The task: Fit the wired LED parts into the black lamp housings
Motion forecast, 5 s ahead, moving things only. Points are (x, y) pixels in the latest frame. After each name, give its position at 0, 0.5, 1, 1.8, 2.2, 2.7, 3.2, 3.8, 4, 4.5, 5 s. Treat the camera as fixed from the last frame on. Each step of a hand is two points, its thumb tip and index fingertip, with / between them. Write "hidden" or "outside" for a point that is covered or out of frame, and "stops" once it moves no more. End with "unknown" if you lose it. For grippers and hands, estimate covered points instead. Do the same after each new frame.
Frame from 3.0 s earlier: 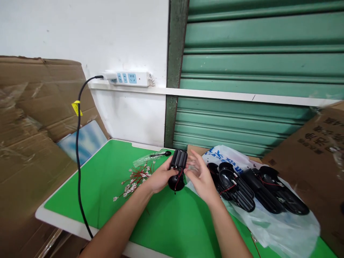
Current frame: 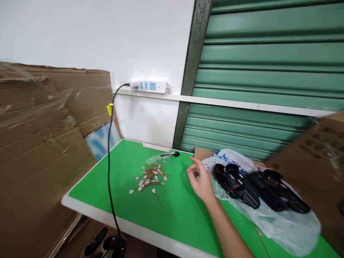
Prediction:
black lamp housing: (241, 186) (242, 182) (241, 175) (190, 166) (193, 168) (190, 165) (190, 168) stops
right hand: (188, 169)/(188, 160) (243, 186)/(242, 177) (238, 180)/(249, 163) (197, 159)/(196, 160) (198, 160)/(199, 159) (196, 166)/(190, 160) (196, 167)/(197, 157) (196, 167)/(198, 161) (197, 167)/(197, 163) (196, 172)/(192, 169) (196, 168)/(193, 165)

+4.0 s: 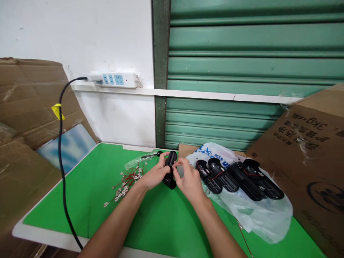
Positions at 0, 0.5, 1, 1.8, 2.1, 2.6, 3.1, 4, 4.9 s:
black lamp housing: (170, 170) (170, 170) (170, 169) (170, 170) (171, 169) (173, 170) (173, 170) (173, 169) (147, 148)
left hand: (170, 170)/(171, 154) (171, 172)/(172, 156) (170, 170)/(172, 154) (171, 172)/(173, 155) (169, 170)/(174, 153) (175, 167)/(178, 156) (172, 167)/(177, 155) (171, 166)/(176, 155) (148, 147)/(151, 136)
right hand: (176, 167)/(175, 163) (177, 171)/(172, 169) (175, 168)/(171, 165) (175, 169)/(172, 168) (178, 164)/(181, 150) (175, 169)/(177, 149) (173, 169)/(175, 151) (176, 166)/(180, 148) (170, 168)/(170, 163)

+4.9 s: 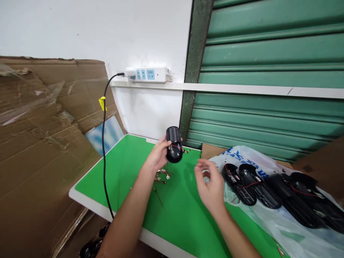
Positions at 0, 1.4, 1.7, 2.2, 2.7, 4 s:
black lamp housing: (174, 145) (176, 155) (182, 160) (186, 162) (195, 166) (190, 166)
LED chip with red wire: hidden (198, 154) (199, 160) (208, 163) (209, 161) (193, 167)
left hand: (175, 143)/(176, 133) (178, 152)/(182, 151) (185, 157)/(188, 157) (189, 158)/(189, 160) (198, 162)/(200, 165) (191, 159)/(192, 162)
right hand: (196, 168)/(197, 163) (208, 162)/(206, 165) (210, 163)/(208, 166) (214, 162)/(213, 164) (211, 158)/(210, 160) (197, 168)/(196, 169)

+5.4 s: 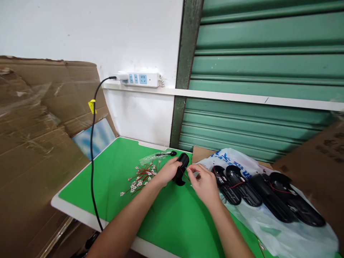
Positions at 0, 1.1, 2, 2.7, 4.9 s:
left hand: (181, 163)/(184, 164) (182, 164)/(184, 164) (189, 175)/(191, 162) (188, 173)/(191, 165) unknown
right hand: (189, 168)/(188, 170) (187, 169)/(184, 170) (186, 175)/(188, 158) (187, 174)/(190, 159) (198, 169)/(197, 161)

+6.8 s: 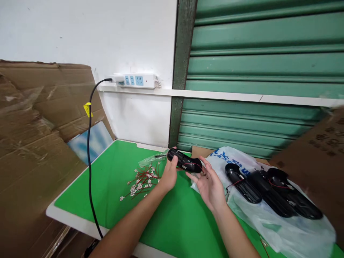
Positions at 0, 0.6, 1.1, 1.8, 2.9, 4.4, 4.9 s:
black lamp housing: (185, 161) (198, 183) (189, 161) (193, 178) (189, 175) stops
left hand: (178, 154)/(176, 150) (188, 163)/(192, 168) (181, 159)/(180, 153) (188, 177)/(194, 167) (185, 173)/(191, 162) (185, 177)/(187, 163) (183, 172)/(189, 162)
right hand: (204, 164)/(200, 157) (202, 165)/(201, 164) (197, 168)/(196, 162) (196, 167)/(198, 168) (192, 174)/(191, 162) (191, 177)/(185, 174) (190, 173)/(187, 168)

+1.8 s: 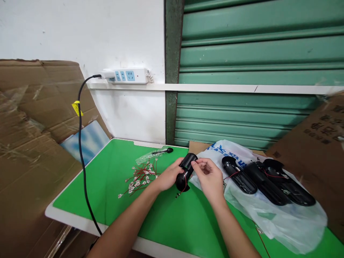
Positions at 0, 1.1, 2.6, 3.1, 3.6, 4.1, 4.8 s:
left hand: (184, 171)/(191, 162) (181, 168)/(188, 157) (182, 172)/(184, 158) (180, 167)/(186, 157) stops
right hand: (192, 161)/(194, 162) (188, 169)/(187, 157) (188, 171)/(182, 169) (186, 168)/(184, 163) (185, 168)/(184, 171) stops

